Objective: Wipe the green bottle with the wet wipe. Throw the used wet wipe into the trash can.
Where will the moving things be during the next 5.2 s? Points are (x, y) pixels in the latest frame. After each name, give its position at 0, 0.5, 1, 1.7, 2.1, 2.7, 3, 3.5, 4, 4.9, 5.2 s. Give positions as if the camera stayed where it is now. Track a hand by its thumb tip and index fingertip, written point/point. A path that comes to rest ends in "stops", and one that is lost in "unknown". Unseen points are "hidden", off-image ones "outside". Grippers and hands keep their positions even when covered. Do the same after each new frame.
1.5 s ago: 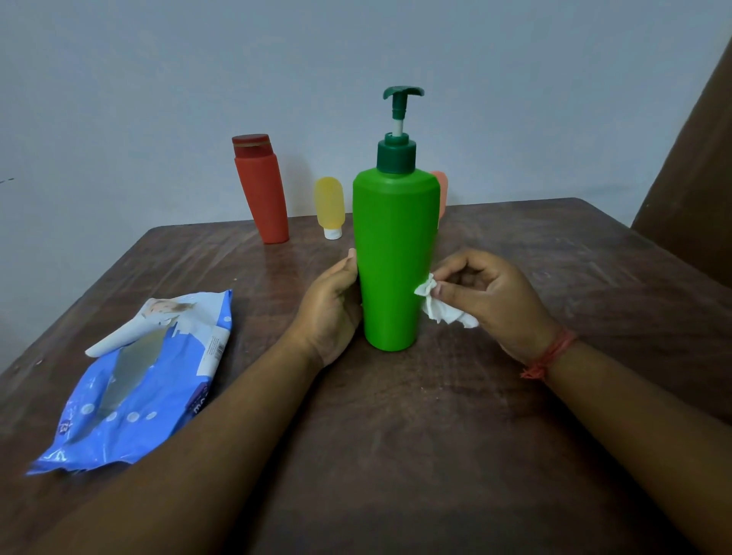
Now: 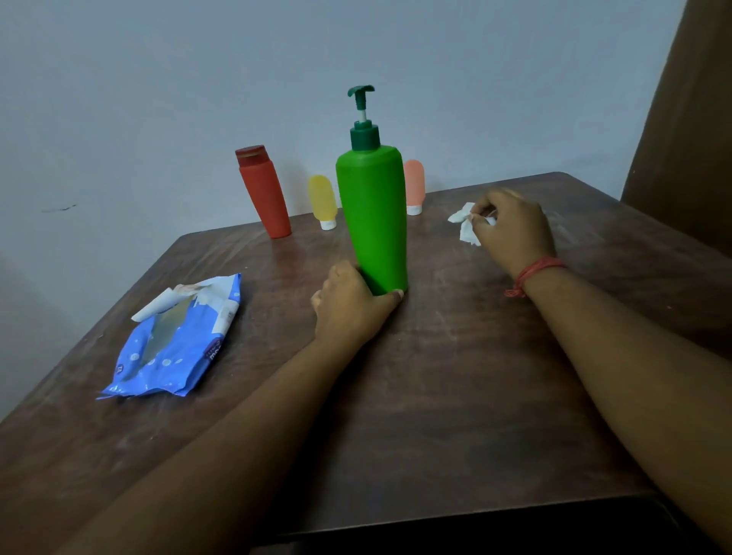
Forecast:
green pump bottle: (374, 212) (452, 170) (466, 148) (467, 142) (466, 142) (464, 149) stops
white wet wipe: (468, 224) (527, 196) (536, 193) (524, 194) (520, 198) (383, 254) (363, 270) (364, 257) (344, 258) (242, 261) (138, 257)
left hand: (400, 288)/(360, 277) (469, 238)/(432, 230) (482, 209)/(448, 202) (481, 201)/(448, 194) (480, 195)/(445, 204) (367, 226)/(383, 249) (351, 259)/(355, 261) (342, 246)/(343, 245) (325, 256)/(331, 249) (187, 233)/(209, 259) (100, 256)/(97, 244)
right hand: (478, 217)/(476, 218) (542, 192)/(537, 193) (551, 189)/(548, 188) (540, 191)/(536, 192) (534, 192)/(531, 192) (389, 248)/(385, 245) (372, 269)/(359, 253) (361, 242)/(358, 232) (348, 249)/(350, 253) (271, 248)/(263, 226) (180, 253)/(166, 230)

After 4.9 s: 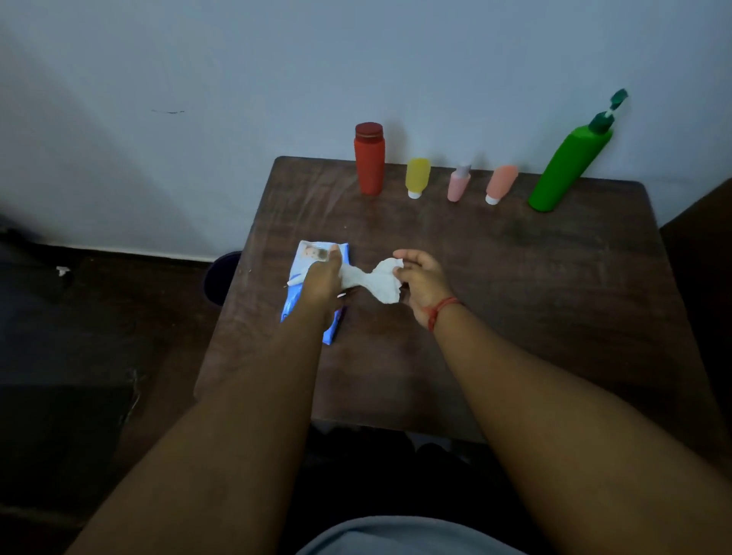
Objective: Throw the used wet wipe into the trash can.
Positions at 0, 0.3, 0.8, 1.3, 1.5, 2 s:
white wet wipe: (375, 280) (298, 252) (191, 231) (169, 232) (158, 228) (192, 257)
left hand: (339, 251)/(350, 268) (273, 246)/(267, 233) (162, 227)/(175, 217) (150, 223)/(157, 215) (144, 225)/(147, 211) (187, 265)/(188, 249)
right hand: (395, 274)/(392, 257) (326, 252)/(318, 235) (206, 228)/(214, 217) (181, 243)/(183, 226) (160, 241)/(178, 230) (195, 262)/(211, 247)

